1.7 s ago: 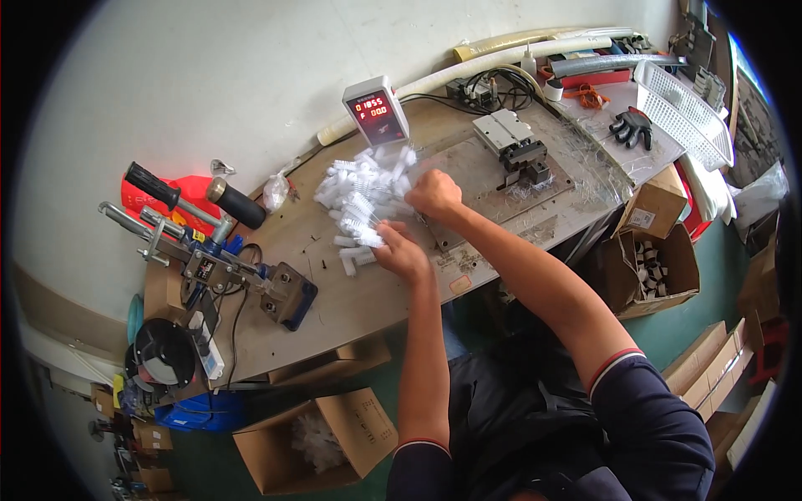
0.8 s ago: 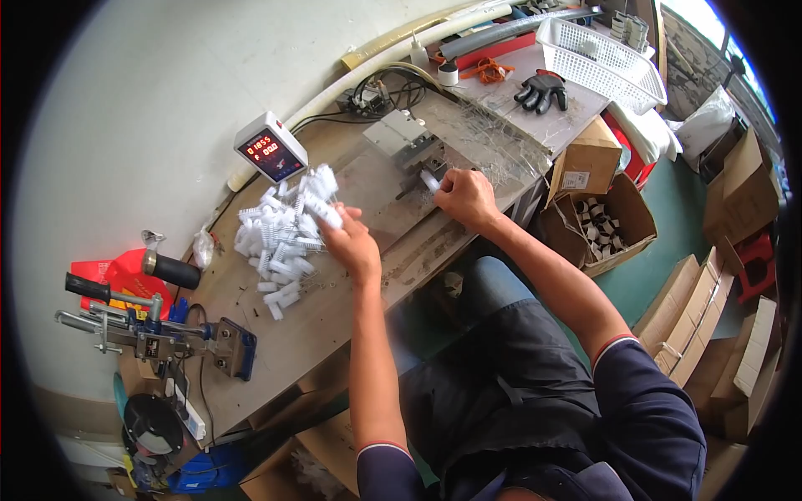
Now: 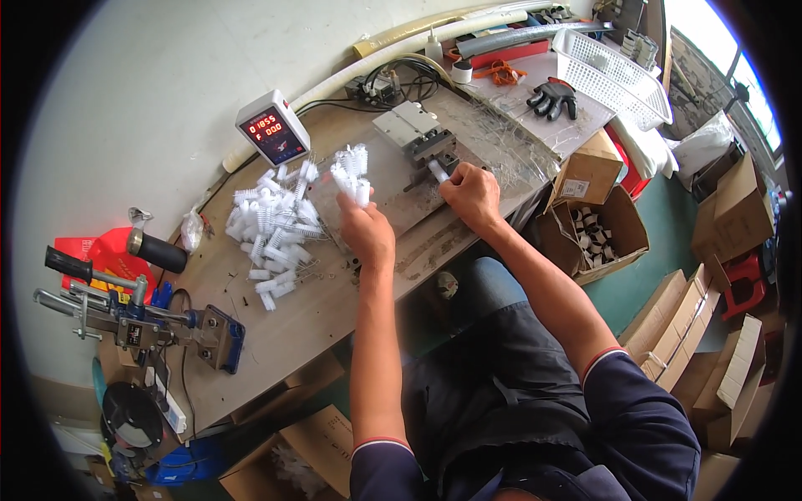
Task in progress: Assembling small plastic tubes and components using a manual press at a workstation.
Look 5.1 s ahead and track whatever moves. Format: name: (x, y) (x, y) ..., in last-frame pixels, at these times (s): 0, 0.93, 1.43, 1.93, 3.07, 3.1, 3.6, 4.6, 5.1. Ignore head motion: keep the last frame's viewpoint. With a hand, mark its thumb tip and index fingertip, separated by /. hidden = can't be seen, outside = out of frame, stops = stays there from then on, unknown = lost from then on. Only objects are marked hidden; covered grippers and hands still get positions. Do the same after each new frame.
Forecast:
bunch of white bristle brushes: (351, 174) (423, 168) (345, 182) (257, 263) (270, 241) (271, 240) (277, 232) (284, 228) (386, 174)
small white bristle brush: hidden hidden hidden hidden (363, 219) (370, 216) (440, 177) (435, 169) hidden
left hand: (357, 196)/(356, 191) (407, 190)/(405, 187) (350, 207)/(345, 200) (277, 260)/(284, 255) (291, 241)/(293, 240) (295, 238)/(298, 238) (298, 235)/(302, 233) (303, 240)/(302, 233) (384, 202)/(378, 195)
right hand: (447, 185)/(453, 185) (442, 179)/(447, 182) (434, 181)/(440, 180) (313, 227)/(318, 224) (384, 221)/(388, 219) (395, 219)/(399, 218) (454, 188)/(456, 189) (449, 182)/(452, 183) (440, 178)/(446, 183)

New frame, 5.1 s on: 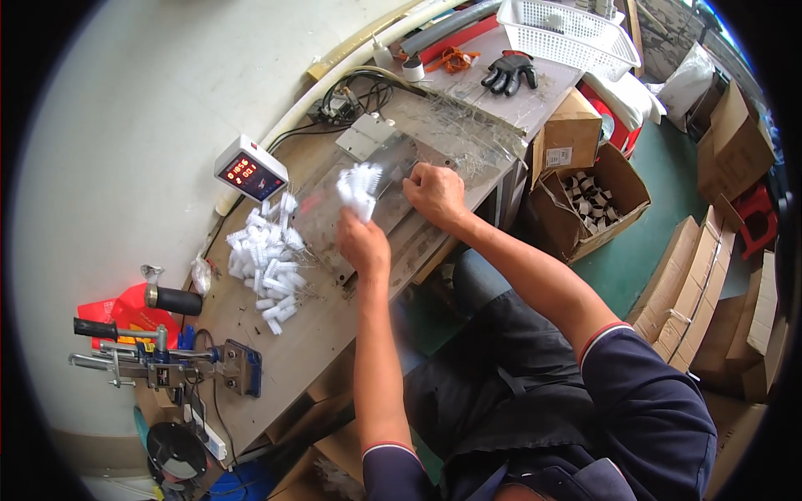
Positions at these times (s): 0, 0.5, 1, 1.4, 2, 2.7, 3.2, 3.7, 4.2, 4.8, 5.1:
bunch of white bristle brushes: (358, 189) (390, 174) (272, 261) (272, 289) (273, 282) (302, 207) (315, 202) (350, 186) (388, 177) (382, 186) (372, 205)
small white bristle brush: hidden hidden hidden hidden (333, 250) (406, 178) (408, 176) hidden hidden hidden hidden
left hand: (362, 215)/(355, 210) (385, 201)/(383, 198) (298, 256)/(301, 253) (287, 281)/(290, 275) (292, 276)/(294, 271) (323, 215)/(328, 214) (332, 216)/(331, 212) (357, 209)/(351, 201) (381, 203)/(376, 197) (377, 213)/(371, 204) (383, 225)/(383, 225)
right hand: (410, 181)/(417, 184) (409, 179)/(417, 181) (376, 204)/(382, 203) (313, 261)/(315, 257) (349, 246)/(356, 244) (421, 190)/(428, 189) (422, 186)/(429, 187) (417, 183)/(423, 184) (416, 183)/(421, 184) (412, 182)/(416, 181) (400, 198)/(397, 193)

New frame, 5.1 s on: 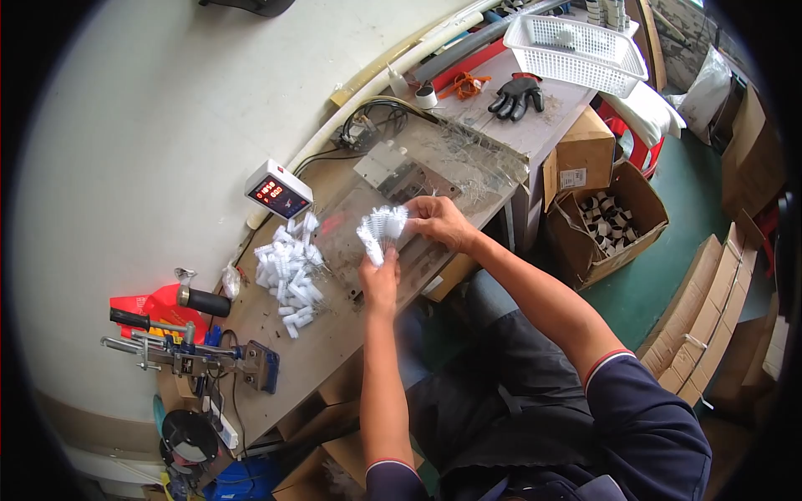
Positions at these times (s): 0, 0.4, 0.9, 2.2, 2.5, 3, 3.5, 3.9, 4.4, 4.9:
bunch of white bristle brushes: (381, 229) (387, 231) (340, 289) hidden hidden hidden hidden hidden hidden hidden
small white bristle brush: hidden hidden (408, 226) (331, 382) (266, 386) (247, 364) stops
press lever with black grip: (130, 319) (130, 319) (130, 319) hidden hidden hidden hidden (207, 360) (202, 330) (238, 359)
left hand: (391, 248)/(391, 248) (400, 251)/(400, 250) (362, 298)/(365, 293) (337, 386)/(328, 378) (270, 395)/(269, 388) (248, 374)/(244, 365) stops
right hand: (403, 224)/(402, 219) (410, 225)/(404, 220) (414, 224)/(405, 220) (329, 380)/(323, 379) (269, 343)/(258, 334) (163, 316)/(160, 303) (96, 314)/(117, 306) (234, 364)/(225, 369) (199, 362)/(195, 361) (259, 366)/(250, 371)

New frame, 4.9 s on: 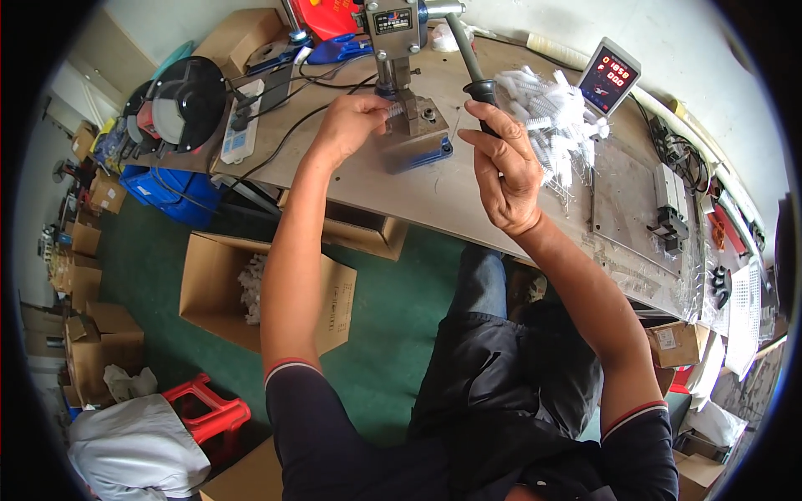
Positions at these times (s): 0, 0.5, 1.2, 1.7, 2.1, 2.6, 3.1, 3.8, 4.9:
small white bristle brush: (393, 110) (431, 120) (485, 137) hidden hidden hidden (506, 149) (629, 177) (652, 224)
small white bristle brush: hidden hidden hidden hidden hidden hidden (616, 178) (656, 237) hidden
press lever with black grip: (487, 115) (468, 111) outside stops
left hand: (383, 114)/(388, 112) (375, 115)/(377, 113) (482, 144)/(477, 144) (506, 160)/(497, 151) (516, 169)/(515, 154) (523, 167)/(525, 152) (508, 154)/(504, 141) (631, 186)/(626, 180) (654, 228)/(649, 221)
right hand: (481, 150)/(467, 140) (466, 158)/(463, 148) (561, 175)/(563, 180) (543, 165)/(543, 166) (552, 153)/(549, 150) (560, 152)/(555, 145) (617, 201)/(612, 200) (654, 252)/(652, 257) (660, 249)/(657, 254)

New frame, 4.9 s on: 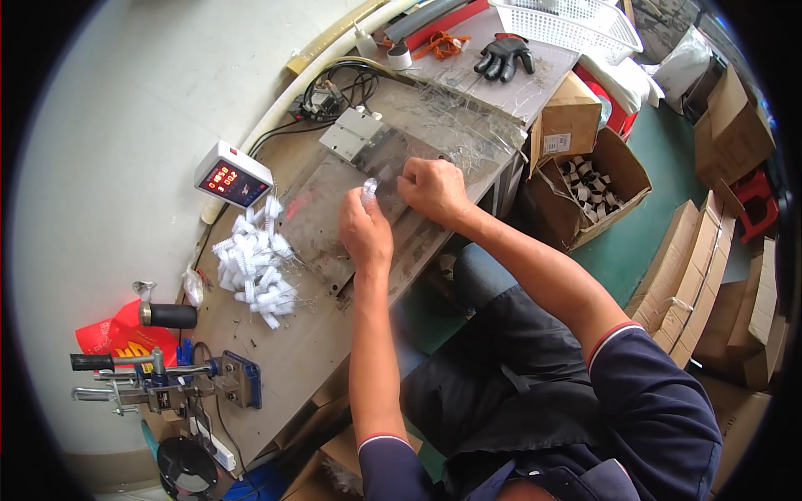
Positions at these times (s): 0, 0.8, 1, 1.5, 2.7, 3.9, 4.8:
small white bristle brush: (368, 192) (368, 208) (369, 210) hidden hidden hidden hidden
small white bristle brush: hidden hidden hidden hidden (343, 226) (402, 171) (399, 172)
small bunch of white brushes: hidden hidden hidden hidden (253, 308) (311, 209) (312, 208)
left hand: (371, 192)/(367, 192) (361, 215)/(357, 204) (363, 215)/(362, 205) (380, 214)/(380, 199) (259, 308)/(257, 308) (318, 223)/(310, 214) (318, 219)/(310, 215)
right hand: (406, 179)/(414, 181) (402, 184)/(397, 173) (398, 187)/(394, 181) (397, 189)/(400, 194) (363, 235)/(366, 232) (414, 183)/(423, 182) (410, 180)/(421, 181)

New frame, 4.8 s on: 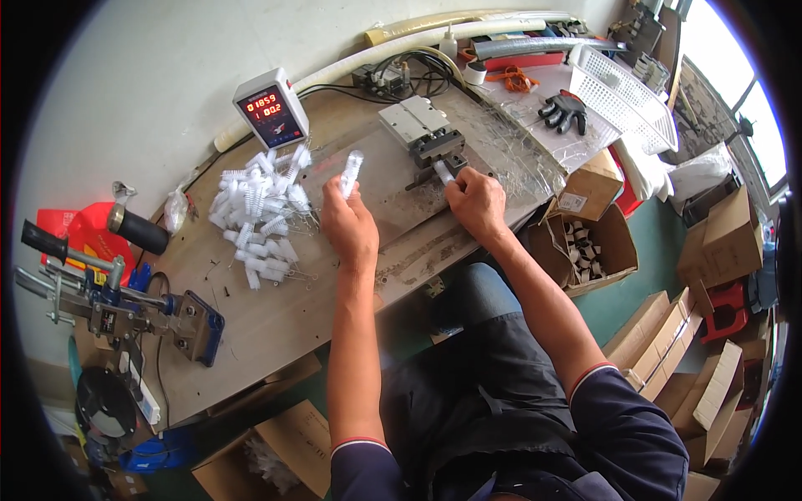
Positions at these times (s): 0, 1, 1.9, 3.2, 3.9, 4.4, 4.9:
small white bristle brush: (444, 173) hidden (431, 185) hidden hidden hidden hidden
small bunch of white brushes: (351, 173) (416, 175) (418, 193) (232, 265) (254, 249) (347, 175) (358, 173)
left hand: (353, 186)/(346, 179) (403, 191)/(401, 180) (404, 203)/(406, 189) (241, 264)/(239, 264) (271, 250)/(261, 248) (353, 184)/(349, 177) (361, 188)/(354, 175)
right hand: (451, 185)/(459, 190) (448, 176)/(453, 182) (449, 179)/(443, 180) (278, 243)/(280, 239) (461, 202)/(467, 203) (453, 189)/(460, 193) (452, 189)/(462, 191)

